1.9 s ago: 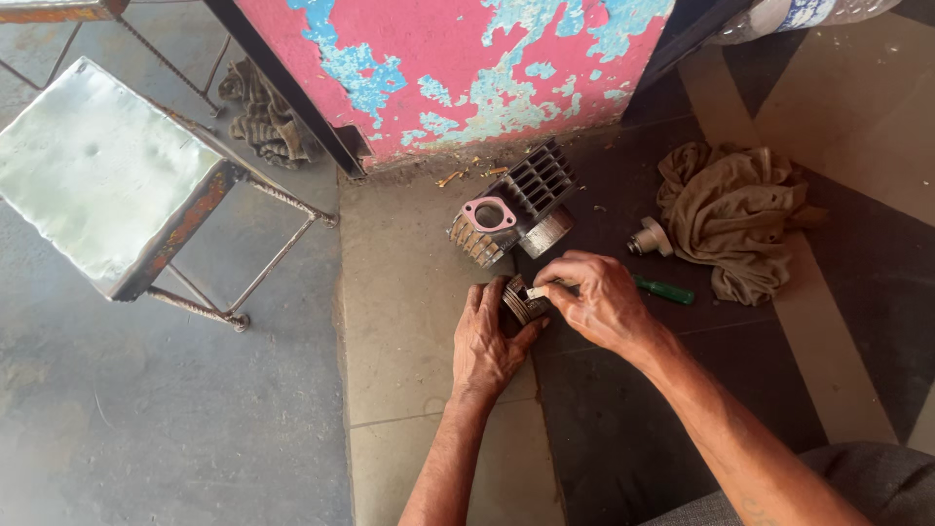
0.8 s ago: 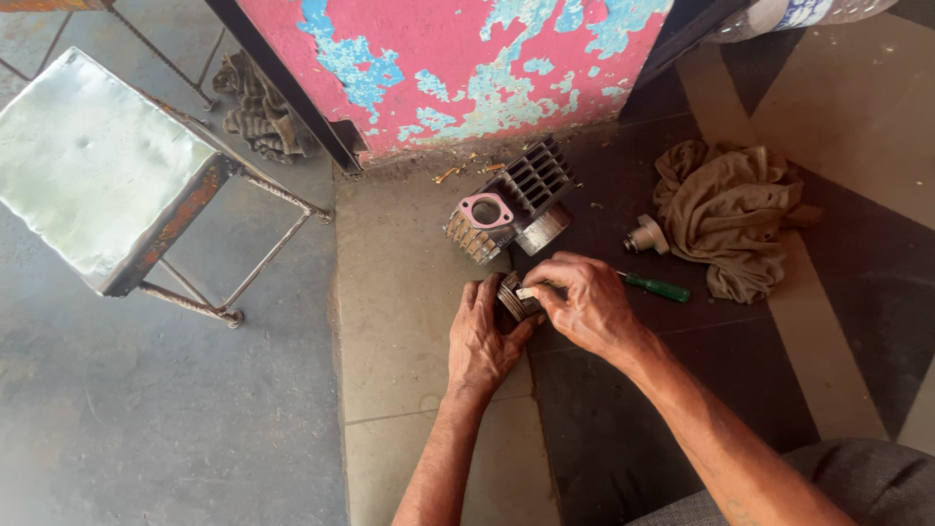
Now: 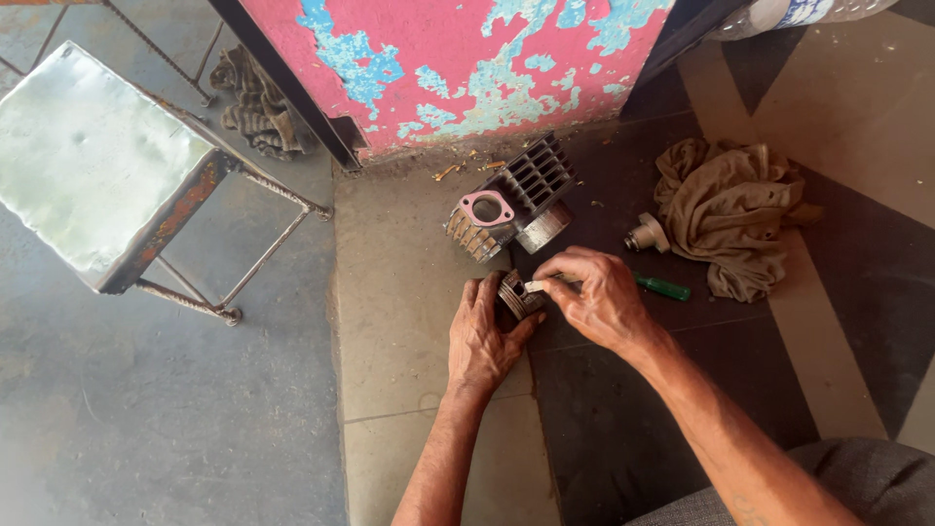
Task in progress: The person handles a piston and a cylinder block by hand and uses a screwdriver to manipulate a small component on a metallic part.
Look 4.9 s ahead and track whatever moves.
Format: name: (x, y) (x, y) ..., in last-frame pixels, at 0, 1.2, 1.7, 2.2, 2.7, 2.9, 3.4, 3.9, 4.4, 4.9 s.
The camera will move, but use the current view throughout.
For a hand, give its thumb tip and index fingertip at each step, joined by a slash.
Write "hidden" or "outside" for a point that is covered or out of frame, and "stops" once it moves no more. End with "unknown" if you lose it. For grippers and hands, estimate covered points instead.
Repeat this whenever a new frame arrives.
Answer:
flat metal strip: (536, 286) (531, 291) (563, 279) (558, 287) (534, 291) (532, 286) stops
right hand: (545, 283)/(542, 276) (538, 288)/(535, 280) (549, 288)/(545, 271) (549, 292)/(548, 274) (541, 301)/(540, 283) (539, 297)/(538, 281) (544, 298)/(542, 283) (543, 299)/(540, 282) (540, 294)/(539, 280) (536, 292)/(531, 277)

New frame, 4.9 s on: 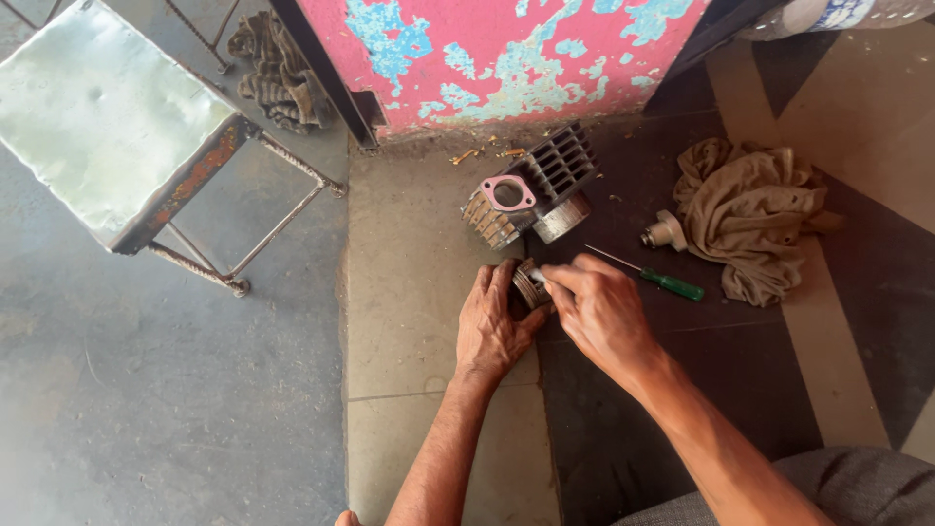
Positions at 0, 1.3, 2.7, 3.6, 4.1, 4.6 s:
flat metal strip: (539, 275) (536, 273) (542, 265) (581, 244) (619, 247) (731, 251)
left hand: (545, 312)/(514, 257) (552, 310)/(514, 259) (551, 299)/(508, 249) (557, 302)/(520, 250) (568, 290)/(526, 258) (546, 303)/(509, 256)
right hand: (548, 282)/(543, 267) (561, 270)/(537, 262) (553, 267)/(542, 253) (576, 238)/(575, 245) (616, 243)/(621, 224) (750, 256)/(756, 262)

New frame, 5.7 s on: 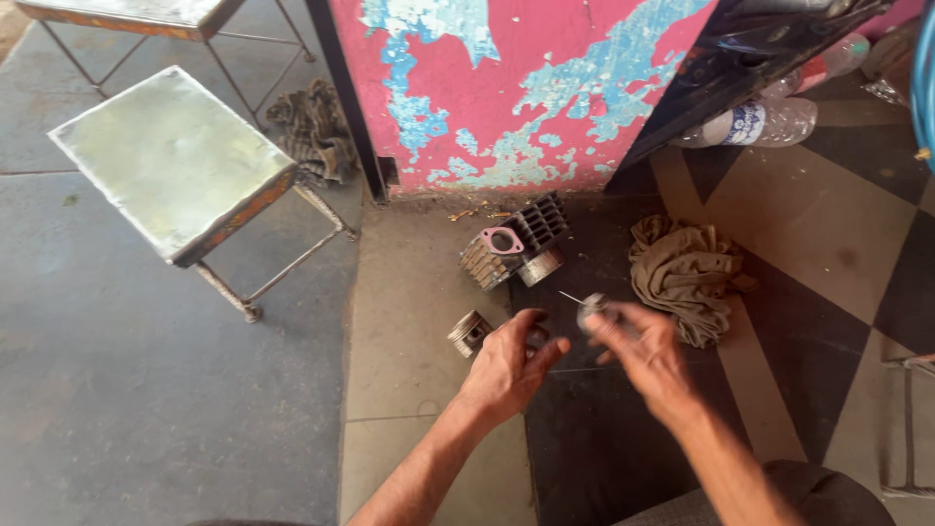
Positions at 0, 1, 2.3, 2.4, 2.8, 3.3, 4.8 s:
flat metal strip: hidden (572, 300) (557, 313) (549, 319) (541, 330) (539, 333) (558, 296)
flanged metal tensioner: (593, 314) (552, 294) (517, 311) (514, 315) (524, 317) (528, 327) (537, 315)
left hand: (565, 345)/(544, 316) (570, 315)/(557, 287) (494, 294)/(517, 300) (491, 296)/(512, 305) (503, 301)/(516, 315) (510, 307)/(521, 321) (538, 315)/(530, 302)
right hand: (594, 320)/(593, 314) (588, 310)/(564, 303) (562, 323)/(551, 321) (557, 329)/(543, 327) (543, 340)/(533, 337) (548, 351)/(541, 331) (555, 327)/(543, 321)

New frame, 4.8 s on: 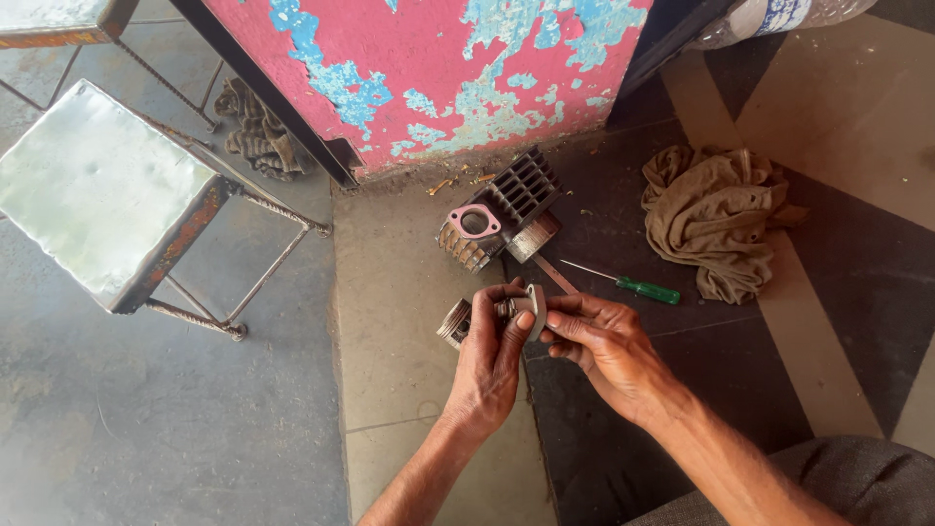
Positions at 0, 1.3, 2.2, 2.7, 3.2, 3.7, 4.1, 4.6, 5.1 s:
flanged metal tensioner: (527, 311) (539, 313) (481, 298) (463, 296) (465, 295) (474, 293) (473, 294) (507, 305) (531, 304)
green-handled screwdriver: (621, 282) (621, 282) (588, 275) (546, 330) (549, 336) (558, 338) (542, 326) (572, 272) (609, 270)
left hand: (527, 312)/(521, 292) (539, 317)/(528, 297) (457, 274)/(473, 285) (445, 275)/(461, 275) (450, 273)/(463, 274) (463, 272)/(475, 276) (456, 269)/(473, 278) (490, 290)/(510, 288) (536, 316)/(530, 290)
right hand: (557, 317)/(544, 310) (568, 311)/(558, 310) (600, 287)/(591, 282) (556, 334)/(541, 336) (565, 330)/(544, 344) (553, 349)/(547, 323) (560, 346)/(551, 324) (563, 294)/(570, 271) (557, 309)/(546, 308)

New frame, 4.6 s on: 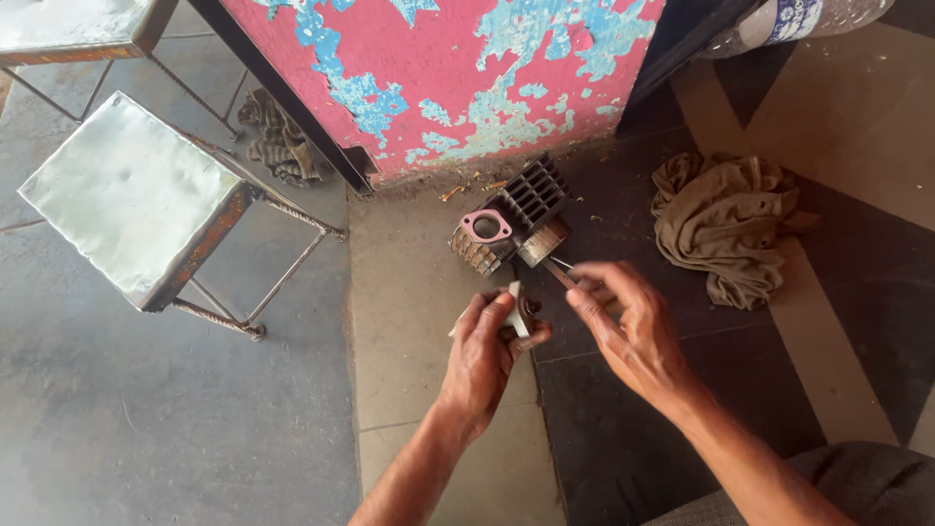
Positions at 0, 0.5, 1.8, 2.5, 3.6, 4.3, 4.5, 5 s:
flanged metal tensioner: (517, 310) (540, 309) (541, 313) (540, 312) (545, 305) (546, 309) (547, 309) (547, 320)
green-handled screwdriver: (581, 278) (613, 277) stops
left hand: (500, 295)/(521, 293) (546, 320)/(540, 295) (550, 316)/(532, 295) (547, 319)/(530, 297) (540, 312)/(536, 287) (540, 316)/(538, 289) stops
right hand: (572, 299)/(579, 277) (567, 314)/(556, 313) (568, 321)/(562, 310) (565, 320)/(559, 312) (570, 322)/(568, 302) (569, 325)/(563, 303) (570, 309)/(563, 314) (576, 332)/(566, 321)

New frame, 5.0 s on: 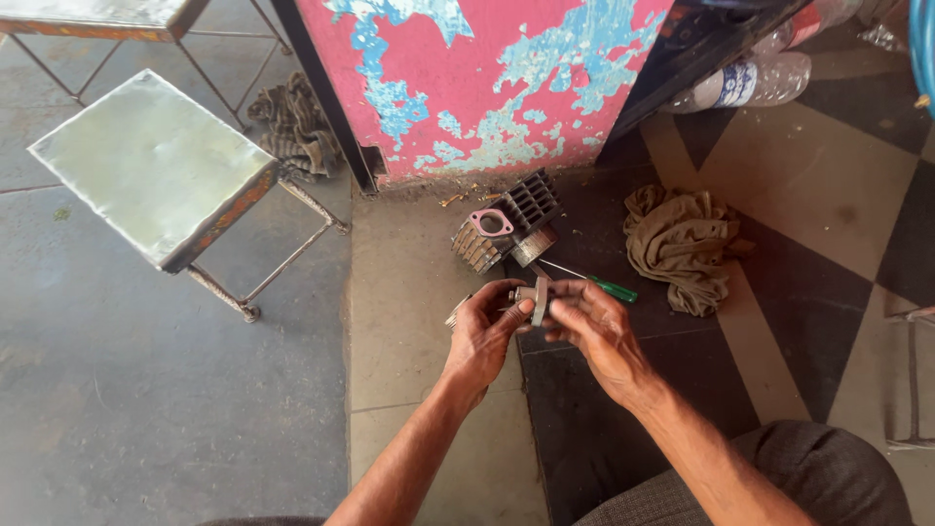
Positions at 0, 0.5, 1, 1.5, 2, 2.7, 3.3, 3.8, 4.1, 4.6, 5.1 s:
flanged metal tensioner: (535, 300) (535, 299) (538, 288) (527, 272) (521, 276) (516, 274) (520, 270) (523, 265) (524, 268) (528, 272) (515, 272)
green-handled screwdriver: (590, 279) (590, 279) (590, 279) (590, 279) (595, 284) (579, 335) (562, 331) (549, 326) (561, 337) (561, 351) (552, 346)
left hand: (532, 300)/(528, 282) (530, 295)/(530, 282) (534, 282)/(535, 269) (521, 265)/(529, 254) (503, 256)/(525, 254) (498, 251)/(517, 259) (503, 253)/(524, 253) (509, 254)/(523, 247) (510, 258)/(524, 245) (512, 260)/(519, 236) (491, 243)/(511, 239)
right hand: (560, 309)/(550, 302) (552, 313)/(551, 298) (556, 291)/(552, 291) (558, 304)/(560, 294) (604, 297)/(612, 276) (588, 338)/(583, 344) (581, 324)/(560, 340) (556, 334)/(545, 337) (549, 344)/(554, 331) (562, 341)/(550, 329) (563, 337)/(540, 343)

